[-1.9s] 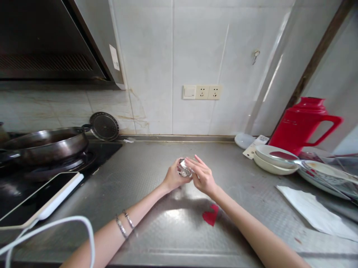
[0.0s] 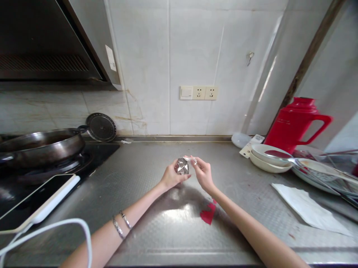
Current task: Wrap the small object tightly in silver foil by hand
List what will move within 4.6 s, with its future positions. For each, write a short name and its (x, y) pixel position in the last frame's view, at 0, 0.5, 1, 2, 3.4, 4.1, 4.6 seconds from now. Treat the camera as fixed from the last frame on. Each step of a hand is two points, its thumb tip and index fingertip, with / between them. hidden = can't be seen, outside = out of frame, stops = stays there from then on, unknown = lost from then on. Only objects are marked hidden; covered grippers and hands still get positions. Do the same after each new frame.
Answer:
left hand: (190, 176)/(185, 164) (187, 167)/(185, 163) (190, 179)/(177, 151) unknown
right hand: (191, 161)/(186, 160) (186, 174)/(181, 155) (184, 168)/(181, 158) (190, 166)/(182, 159) stops

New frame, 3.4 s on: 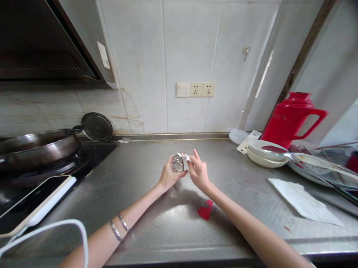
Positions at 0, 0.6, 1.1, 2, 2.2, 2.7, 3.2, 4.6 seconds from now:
small shiny silvery jar: (178, 164) (178, 164) (179, 166) (181, 171) (182, 170) (181, 169) (181, 169) (179, 167)
small crumpled white sheet: (185, 158) (184, 158) (183, 159) (178, 166) (180, 161) (179, 162) (177, 166) (178, 161)
left hand: (187, 171)/(180, 157) (188, 173)/(181, 158) (188, 174)/(181, 159) (186, 179)/(185, 162) (187, 180)/(184, 161) (188, 178)/(182, 160) (189, 177)/(181, 160) (188, 175)/(180, 159)
right hand: (188, 161)/(180, 157) (188, 160)/(180, 158) (188, 162)/(179, 158) (186, 166)/(176, 163) (187, 164)/(177, 162) (188, 167)/(178, 160) (188, 170)/(177, 163) (189, 165)/(178, 160)

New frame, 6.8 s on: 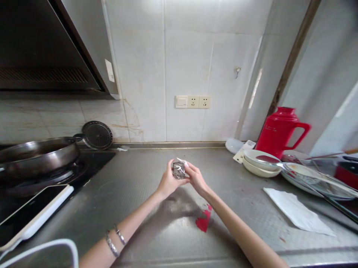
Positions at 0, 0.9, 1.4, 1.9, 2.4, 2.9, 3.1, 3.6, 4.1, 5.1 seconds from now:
small shiny silvery jar: (179, 170) (177, 177) stops
small crumpled white sheet: (182, 162) (184, 167) (187, 170) (182, 171) (179, 173) (180, 172) (181, 172) (181, 174) (181, 173) (186, 171)
right hand: (184, 166)/(178, 162) (181, 172)/(178, 168) (184, 168)/(182, 173) (186, 175)/(179, 170) (185, 178)/(177, 172) (186, 178)/(178, 172) (187, 176)/(179, 171) (188, 177)/(179, 172) (188, 177)/(180, 172) (189, 172)/(182, 173)

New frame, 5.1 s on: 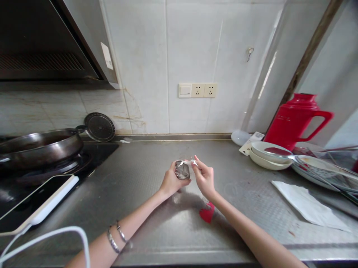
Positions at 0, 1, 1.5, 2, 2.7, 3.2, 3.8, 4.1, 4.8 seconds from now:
small crumpled white sheet: (189, 162) (178, 173) (178, 173) (181, 168) (180, 170) (180, 168) (180, 169) (186, 163) (181, 171)
left hand: (190, 180)/(183, 164) (190, 184)/(189, 165) (191, 183)/(189, 167) (193, 184)/(189, 166) (191, 181)/(187, 164) (191, 180)/(187, 167) stops
right hand: (192, 164)/(186, 165) (188, 174)/(177, 169) (186, 175)/(176, 173) (190, 173)/(179, 168) (191, 174)/(180, 167) (192, 173)/(181, 166) (191, 174)/(180, 167) (195, 169)/(185, 164) (191, 175)/(180, 170)

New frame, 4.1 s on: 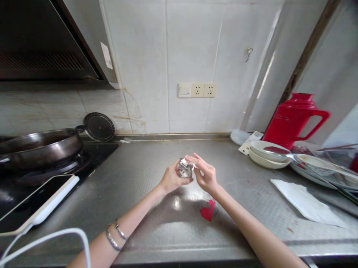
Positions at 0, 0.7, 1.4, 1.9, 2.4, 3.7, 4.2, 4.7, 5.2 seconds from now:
small crumpled white sheet: (186, 162) (181, 171) (188, 156) (186, 156) (185, 161) (182, 163) (184, 161) (180, 161) (177, 165)
left hand: (193, 180)/(189, 165) (188, 176)/(187, 166) (189, 171)/(185, 162) (191, 181)/(187, 160) (187, 183)/(180, 156) (189, 180)/(184, 161) stops
right hand: (195, 168)/(185, 163) (192, 174)/(181, 169) (187, 171)/(183, 154) (182, 179)/(182, 155) (181, 176)/(178, 161) (188, 166)/(181, 162) (188, 165)/(181, 161) (185, 165)/(177, 162) (182, 167)/(175, 168)

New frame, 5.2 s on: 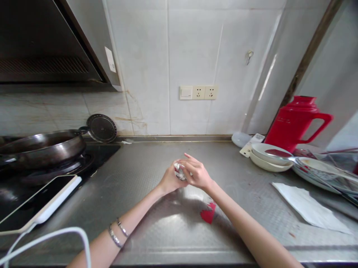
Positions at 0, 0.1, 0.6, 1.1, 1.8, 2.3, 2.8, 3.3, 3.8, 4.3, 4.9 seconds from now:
small crumpled white sheet: (177, 167) (177, 169) (176, 173) (180, 171) (189, 163) (183, 164) (185, 163) (179, 168) (181, 167) (190, 156) (186, 161)
left hand: (190, 182)/(186, 162) (190, 183)/(187, 163) (191, 181)/(189, 166) (192, 185)/(189, 165) (192, 186)/(187, 163) (191, 181)/(187, 162) (191, 181)/(186, 163) (190, 178)/(184, 163) (191, 177)/(186, 164) (189, 175)/(185, 164) (186, 166)/(184, 163)
right hand: (182, 169)/(176, 170) (182, 172)/(176, 173) (181, 175)/(174, 176) (187, 171)/(181, 174) (191, 166)/(185, 168) (190, 169)/(182, 164) (192, 168)/(184, 163) (189, 173)/(181, 166) (190, 172)/(181, 167) (194, 156)/(190, 163) (180, 180)/(178, 160)

